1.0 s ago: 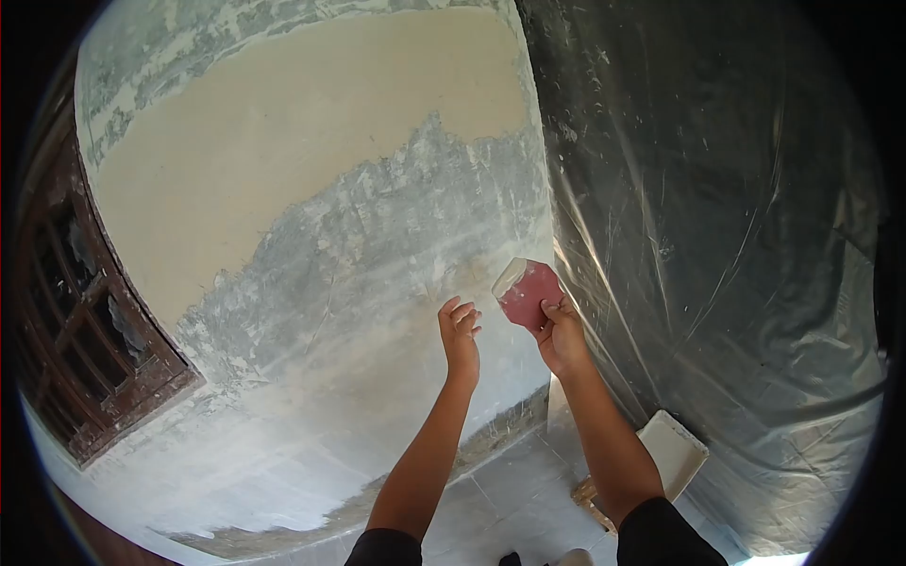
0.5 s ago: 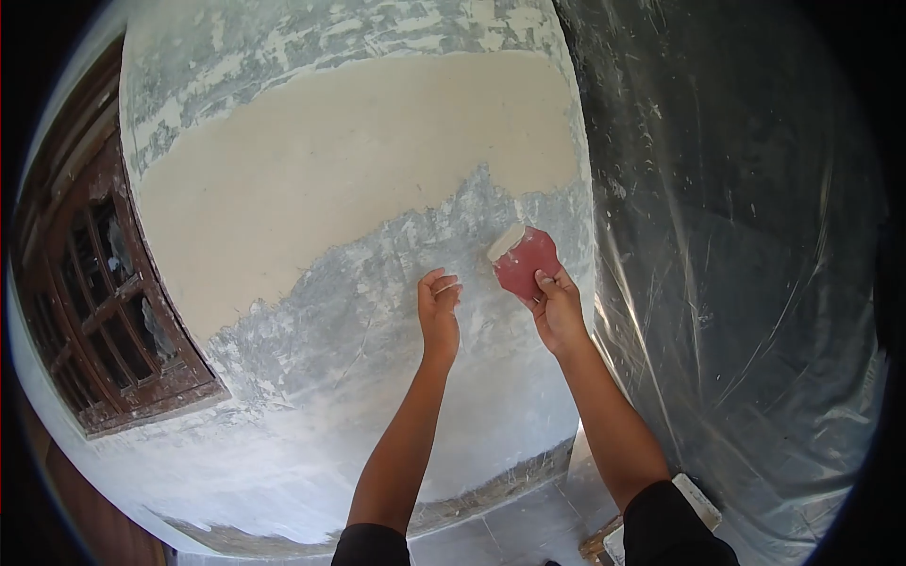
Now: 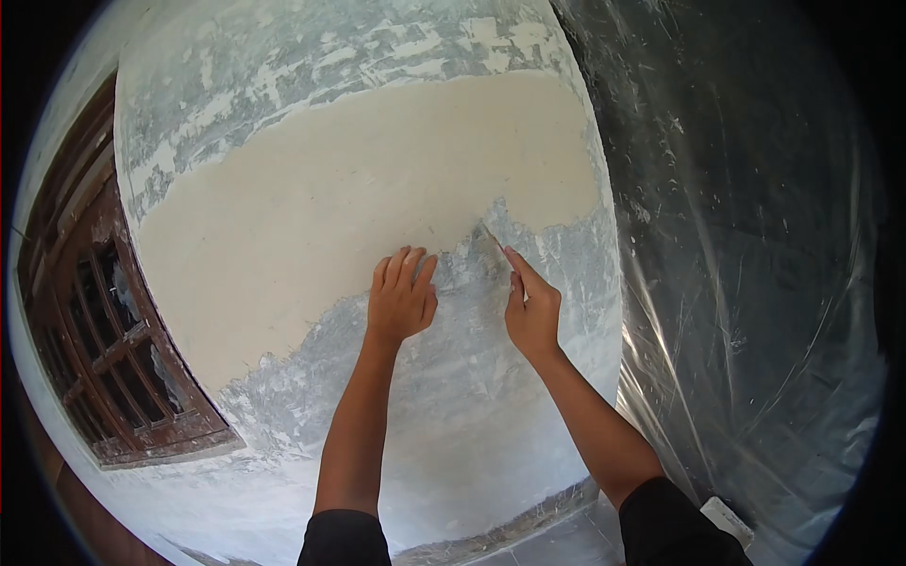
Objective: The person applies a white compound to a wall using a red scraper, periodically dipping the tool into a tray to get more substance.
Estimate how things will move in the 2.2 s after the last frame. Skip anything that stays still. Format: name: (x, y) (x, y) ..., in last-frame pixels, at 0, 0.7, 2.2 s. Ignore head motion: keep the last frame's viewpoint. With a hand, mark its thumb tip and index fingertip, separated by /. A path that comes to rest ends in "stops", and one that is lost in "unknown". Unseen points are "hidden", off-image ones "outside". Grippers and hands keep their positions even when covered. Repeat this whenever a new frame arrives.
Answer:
red plastic scraper: (500, 248) (500, 285) (516, 196)
left hand: (431, 287)/(432, 259) (435, 292)/(439, 267) (445, 309)/(465, 289)
right hand: (514, 281)/(513, 249) (512, 303)/(515, 263) (523, 193)/(538, 159)

